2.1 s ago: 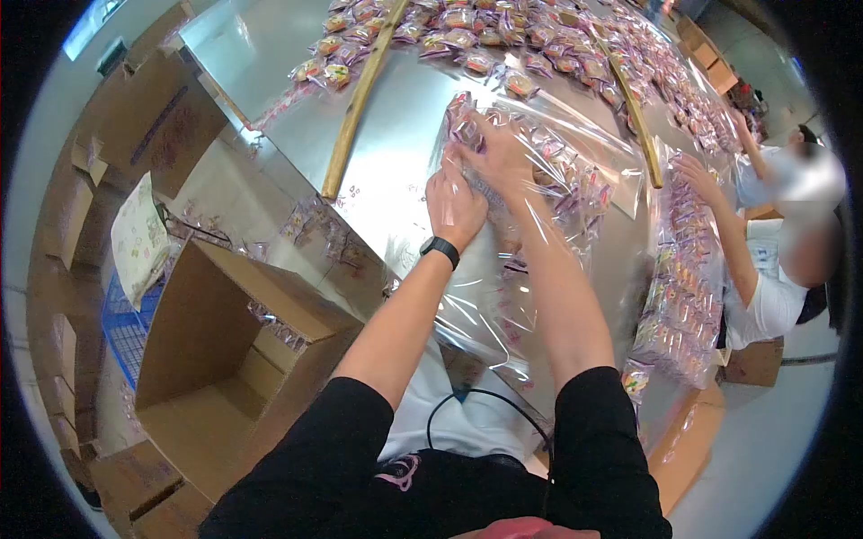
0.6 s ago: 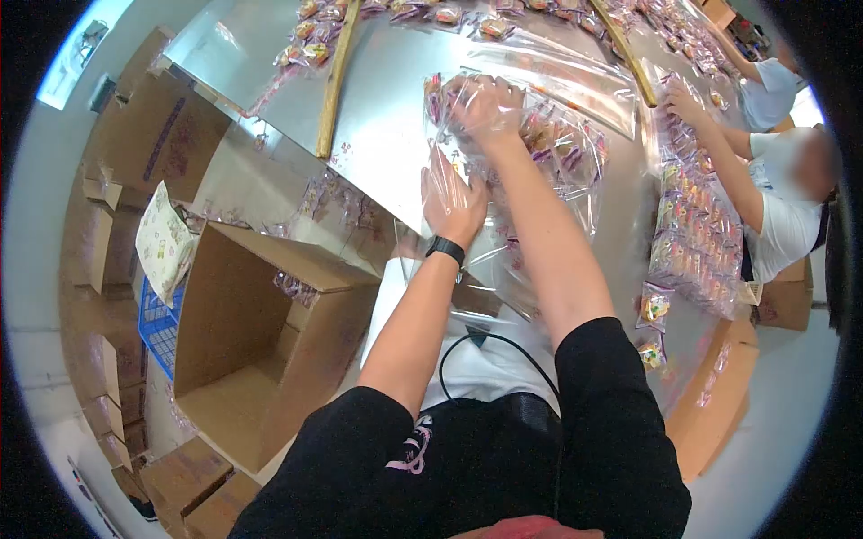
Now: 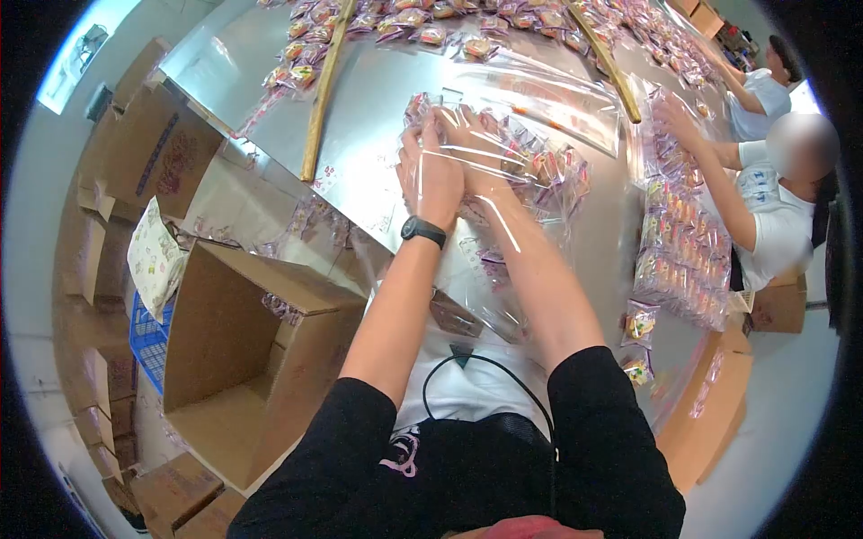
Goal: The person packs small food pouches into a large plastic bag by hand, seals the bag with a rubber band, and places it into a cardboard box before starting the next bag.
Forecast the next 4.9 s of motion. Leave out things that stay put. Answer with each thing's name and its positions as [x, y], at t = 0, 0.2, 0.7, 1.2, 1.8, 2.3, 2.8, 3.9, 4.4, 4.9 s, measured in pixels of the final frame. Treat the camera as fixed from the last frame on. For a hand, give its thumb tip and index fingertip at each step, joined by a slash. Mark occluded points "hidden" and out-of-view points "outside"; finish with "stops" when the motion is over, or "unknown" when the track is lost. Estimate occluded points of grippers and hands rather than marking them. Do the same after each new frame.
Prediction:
large clear plastic bag: [483, 216] [483, 207] [486, 209] [484, 212] [490, 226] [499, 226] stops
left hand: [443, 151]/[433, 120] [428, 157]/[417, 122] [418, 137]/[404, 127] [416, 146]/[409, 136] [455, 170]/[475, 133] [497, 191]/[501, 137] [501, 161]/[507, 127] [528, 179]/[537, 142] [518, 159]/[528, 136] [532, 163]/[539, 135]
right hand: [438, 137]/[436, 112] [439, 139]/[437, 111] [432, 151]/[430, 118] [441, 140]/[437, 116] [496, 209]/[501, 161] [541, 205]/[530, 158] [538, 178]/[540, 148] [552, 191]/[559, 160] [548, 188]/[545, 150] [559, 184]/[548, 149]

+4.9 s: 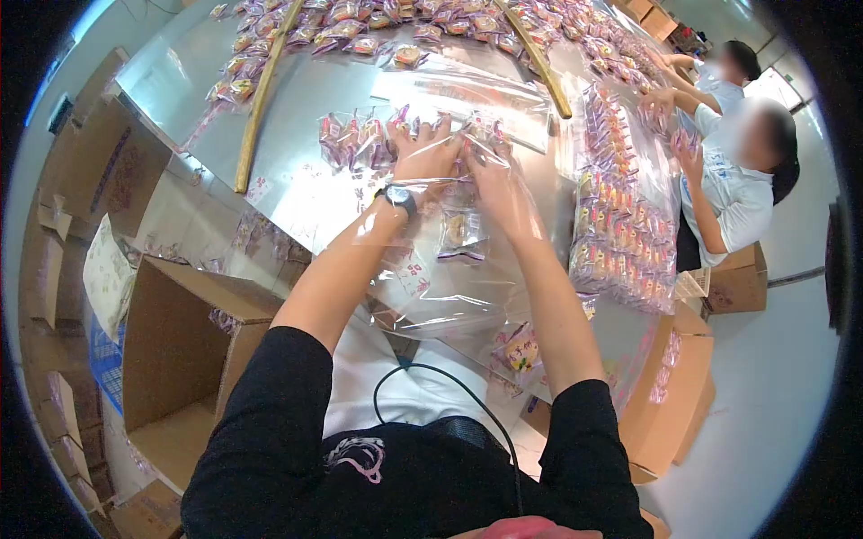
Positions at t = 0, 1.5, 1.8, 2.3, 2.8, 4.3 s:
large clear plastic bag: [426, 226] [413, 218] [412, 215] [414, 215] [413, 214] [410, 207]
bunch of small purple food pouches: [415, 143] [396, 141] [392, 139] [391, 139] [395, 136] [394, 128]
left hand: [454, 162]/[460, 134] [437, 163]/[434, 137] [432, 164]/[430, 144] [424, 159]/[426, 145] [422, 141]/[413, 126] [387, 143]/[391, 108]
right hand: [481, 179]/[467, 146] [458, 158]/[475, 127] [450, 151]/[465, 129] [437, 154]/[462, 123] [434, 134]/[466, 114] [401, 157]/[412, 112]

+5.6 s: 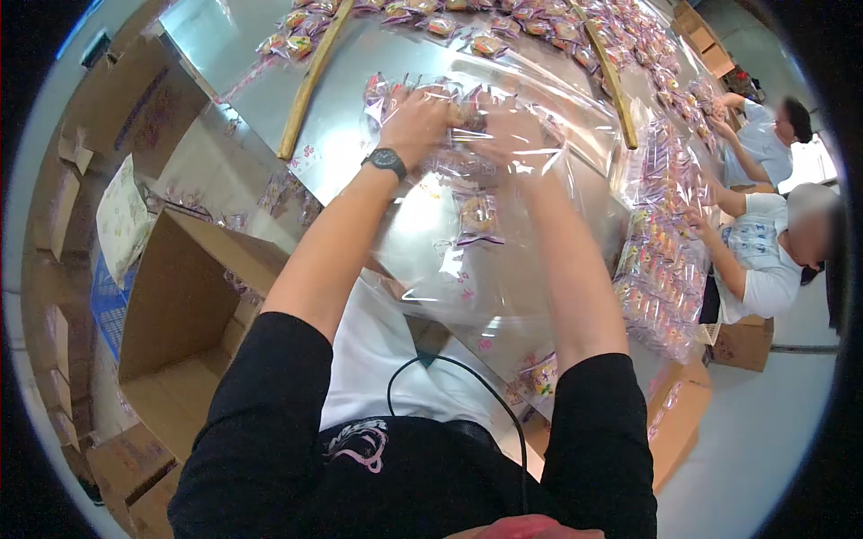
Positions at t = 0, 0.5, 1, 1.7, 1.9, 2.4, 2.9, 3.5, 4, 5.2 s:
large clear plastic bag: [469, 205] [461, 205] [456, 199] [460, 200] [457, 199] [461, 184] [460, 186] [452, 178] stops
bunch of small purple food pouches: [458, 119] [460, 120] [464, 117] [465, 112] [464, 112] [466, 103] stops
left hand: [453, 125]/[446, 102] [447, 138]/[442, 93] [459, 123]/[445, 95] [457, 117]/[449, 91] [451, 116]/[456, 90] [455, 112]/[465, 85] [444, 138]/[456, 105] [412, 148]/[399, 111] [412, 155]/[399, 120] [423, 161]/[398, 121]
right hand: [460, 142]/[485, 103] [456, 136]/[480, 107] [464, 121]/[481, 104] [480, 116]/[494, 93] [481, 115]/[495, 97] [480, 124]/[492, 94] [472, 125]/[476, 89] [420, 114]/[424, 80] [421, 103]/[432, 77] [407, 98]/[406, 68]

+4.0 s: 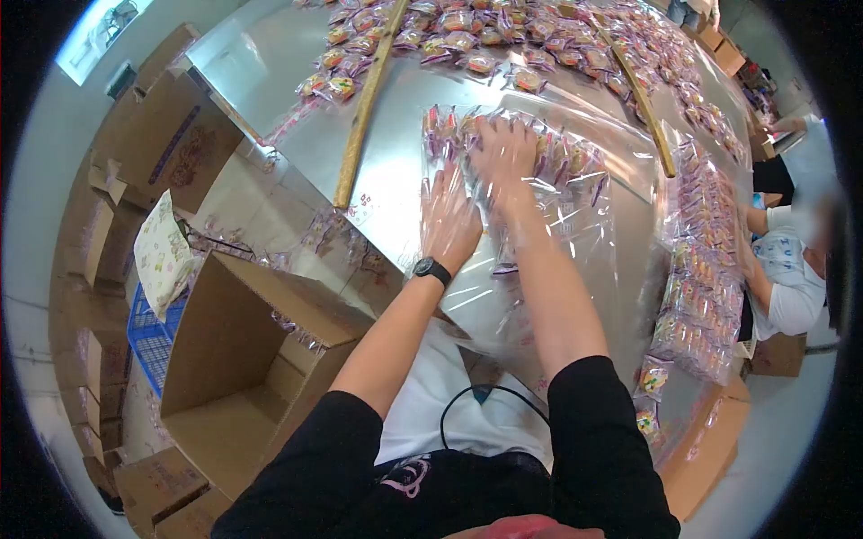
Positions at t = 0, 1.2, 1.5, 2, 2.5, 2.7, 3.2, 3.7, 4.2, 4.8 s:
left hand: [470, 205]/[455, 170] [480, 210]/[454, 170] [468, 205]/[457, 172] [498, 183]/[511, 143] [496, 163]/[513, 135] [493, 161]/[513, 130] [507, 143]/[513, 122] [511, 129]/[507, 105] [519, 129]/[517, 102] [495, 135]/[489, 104]
right hand: [474, 150]/[483, 122] [459, 145]/[456, 115] [484, 181]/[489, 143] [521, 192]/[536, 156] [524, 178]/[522, 148] [525, 173]/[527, 144] [534, 145]/[537, 119] [530, 150]/[537, 121] [532, 148]/[539, 121] [536, 156]/[544, 126]

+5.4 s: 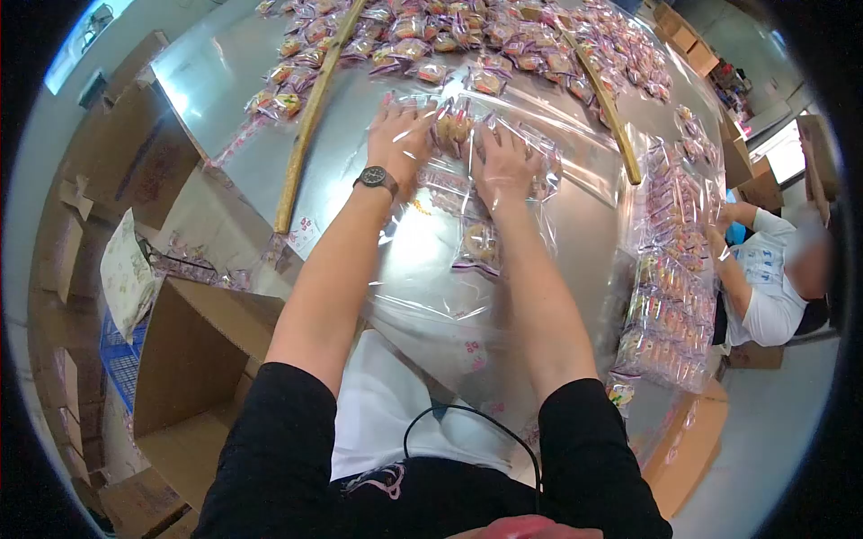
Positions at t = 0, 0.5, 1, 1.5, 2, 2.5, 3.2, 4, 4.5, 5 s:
large clear plastic bag: [452, 216] [457, 211] [464, 233] [457, 327] [454, 320] [456, 331] [455, 334] [449, 323] [451, 312] [455, 312]
bunch of small purple food pouches: [465, 139] [467, 134] [471, 160] [474, 249] [473, 240] [477, 251] [470, 251] [462, 237] [462, 222] [463, 220]
left hand: [423, 135]/[430, 102] [423, 135]/[429, 107] [443, 167]/[443, 131] [456, 262]/[467, 223] [453, 240]/[468, 213] [455, 285]/[461, 241] [455, 441]/[450, 429] [334, 350]/[337, 323] [339, 347]/[339, 322] [343, 344]/[345, 323]
right hand: [470, 150]/[485, 126] [473, 150]/[481, 127] [470, 174]/[486, 141] [480, 275]/[498, 235] [486, 247]/[497, 217] [479, 273]/[515, 238] [405, 269]/[402, 220] [399, 233]/[370, 198] [383, 236]/[371, 205] [394, 233]/[375, 206]

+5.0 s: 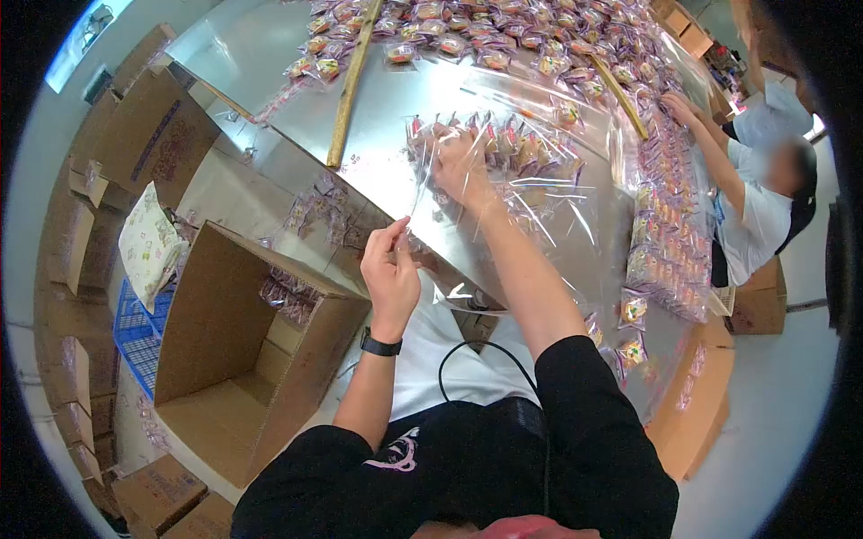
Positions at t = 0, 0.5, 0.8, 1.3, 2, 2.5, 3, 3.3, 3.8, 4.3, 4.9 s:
left hand: [405, 237]/[408, 219] [426, 222]/[412, 225] [426, 219]/[415, 226] [412, 222]/[401, 217] [486, 211]/[482, 201] [472, 205]/[439, 182] [477, 208]/[438, 182] [471, 184]/[451, 159] [459, 136]/[453, 114] [453, 132]/[450, 110] [453, 131]/[457, 112]
right hand: [435, 162]/[420, 140] [418, 155]/[416, 136] [427, 163]/[430, 149] [433, 159]/[436, 122] [442, 169]/[453, 131] [440, 156]/[453, 123] [450, 144]/[457, 114] [465, 147]/[478, 117] [471, 153]/[473, 126] [474, 143]/[483, 119] [475, 146]/[486, 121]

